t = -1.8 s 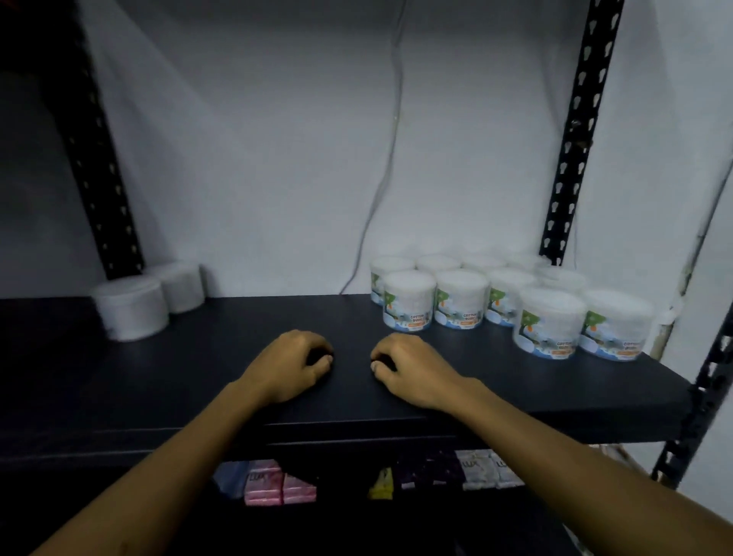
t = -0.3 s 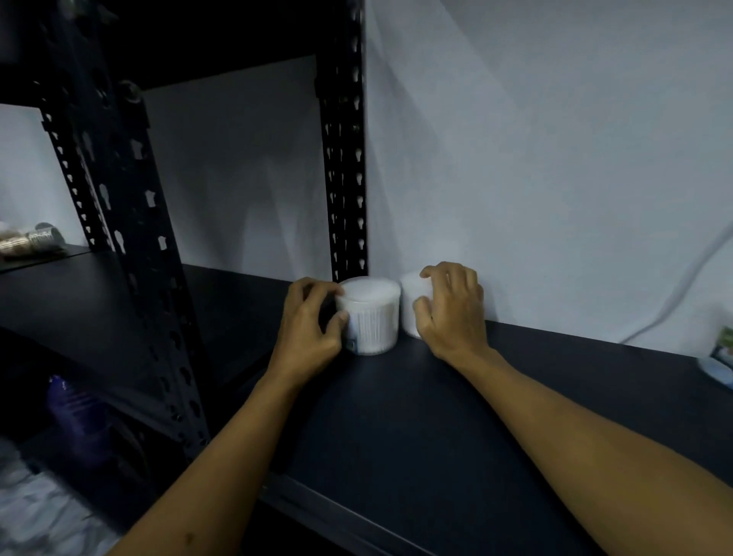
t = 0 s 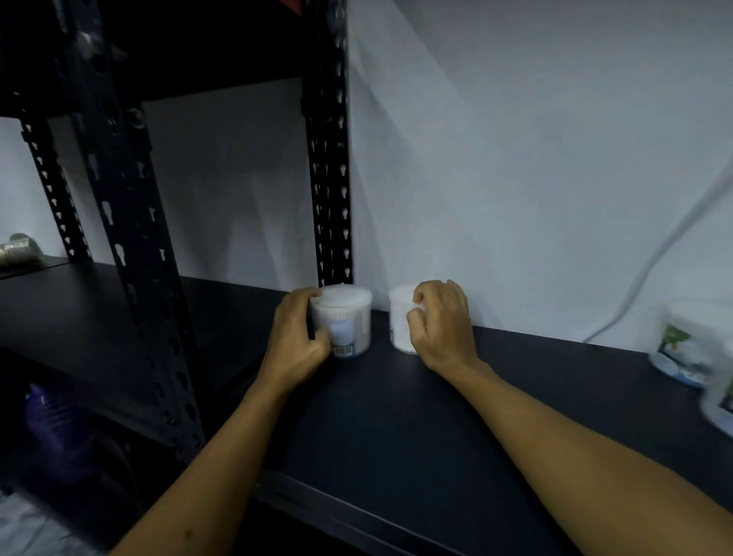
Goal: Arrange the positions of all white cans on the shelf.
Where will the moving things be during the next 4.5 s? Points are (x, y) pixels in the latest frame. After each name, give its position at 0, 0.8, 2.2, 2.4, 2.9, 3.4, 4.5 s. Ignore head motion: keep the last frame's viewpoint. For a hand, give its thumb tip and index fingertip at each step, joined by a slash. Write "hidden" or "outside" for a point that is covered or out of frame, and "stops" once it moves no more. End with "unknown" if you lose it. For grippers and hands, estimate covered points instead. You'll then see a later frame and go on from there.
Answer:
white cotton bud can: (342, 321) (392, 349) outside outside outside outside outside
white cotton bud can: (411, 319) (481, 365) outside outside outside outside outside
left hand: (326, 329)/(321, 294) (377, 354)/(376, 325) outside outside outside outside outside
right hand: (421, 306)/(419, 304) (501, 361)/(479, 338) outside outside outside outside outside

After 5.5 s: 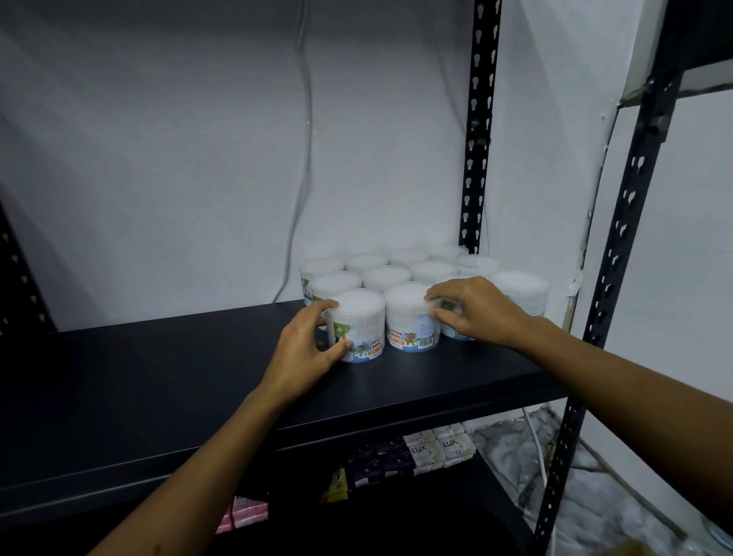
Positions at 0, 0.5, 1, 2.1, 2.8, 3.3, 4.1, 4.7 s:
white cotton bud can: (356, 326) (355, 327) (355, 325) (360, 325) (387, 313) stops
white cotton bud can: (464, 313) (464, 313) (464, 313) (468, 308) (483, 304) (481, 305) (469, 307) (469, 307)
left hand: (347, 340)/(337, 303) (348, 340)/(336, 304) (348, 341)/(335, 302) (350, 334)/(333, 298) (471, 296)/(469, 276) (473, 298)/(469, 284) (438, 294)/(433, 287) (436, 304)/(425, 290)
right hand: (432, 314)/(428, 298) (425, 318)/(422, 299) (421, 315)/(418, 298) (477, 305)/(462, 288) (526, 291)/(512, 279) (531, 293)/(510, 279) (497, 285)/(484, 269) (477, 299)/(472, 289)

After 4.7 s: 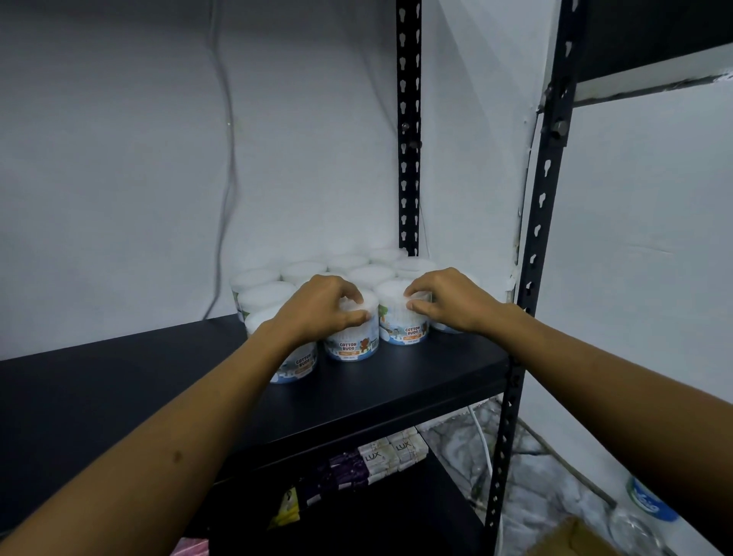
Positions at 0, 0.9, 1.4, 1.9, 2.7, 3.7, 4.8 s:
left hand: (368, 312)/(359, 298) (289, 337)/(304, 316) (289, 335)/(303, 315) (254, 286)/(259, 282) (260, 295)/(261, 300) (218, 316)/(218, 302) (232, 312)/(231, 276)
right hand: (410, 303)/(407, 293) (356, 320)/(367, 307) (360, 320)/(361, 306) (334, 281)/(328, 274) (301, 283)/(299, 282) (267, 303)/(267, 297) (264, 311)/(263, 303)

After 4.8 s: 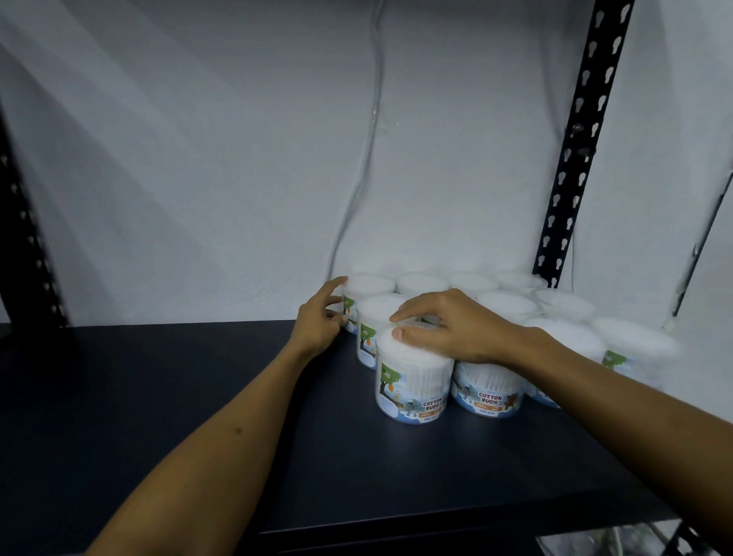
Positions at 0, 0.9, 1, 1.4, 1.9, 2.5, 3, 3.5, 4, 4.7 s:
left hand: (341, 318)/(346, 279) (352, 324)/(345, 277) (352, 324)/(344, 276) (353, 324)/(339, 288) (359, 266)/(364, 256) (408, 286)/(407, 283) (407, 285)/(407, 284) (408, 288)/(407, 288) (409, 288)/(407, 289) (466, 281)/(468, 275)
right hand: (395, 333)/(389, 320) (395, 332)/(389, 320) (396, 332)/(389, 320) (396, 331)/(388, 319) (473, 313)/(460, 305) (454, 311)/(455, 307) (444, 316)/(452, 314) (474, 318)/(471, 323) (473, 323)/(467, 327) (526, 311)/(519, 312)

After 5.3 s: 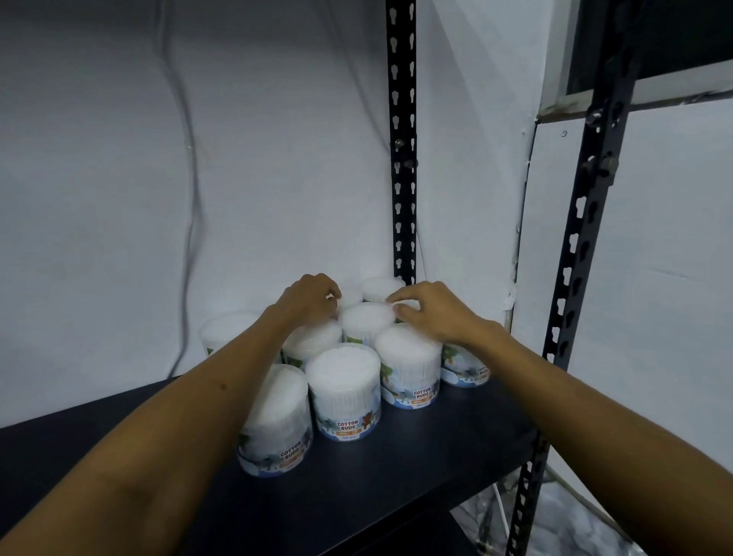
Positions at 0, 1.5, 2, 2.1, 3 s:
left hand: (328, 300)/(337, 299) (376, 325)/(382, 320) (376, 329)/(382, 322) (377, 329)/(382, 322) (393, 340)/(392, 335)
right hand: (397, 307)/(387, 302) (473, 281)/(458, 271) (485, 327)/(491, 316) (484, 326)/(489, 315) (491, 334)/(490, 320)

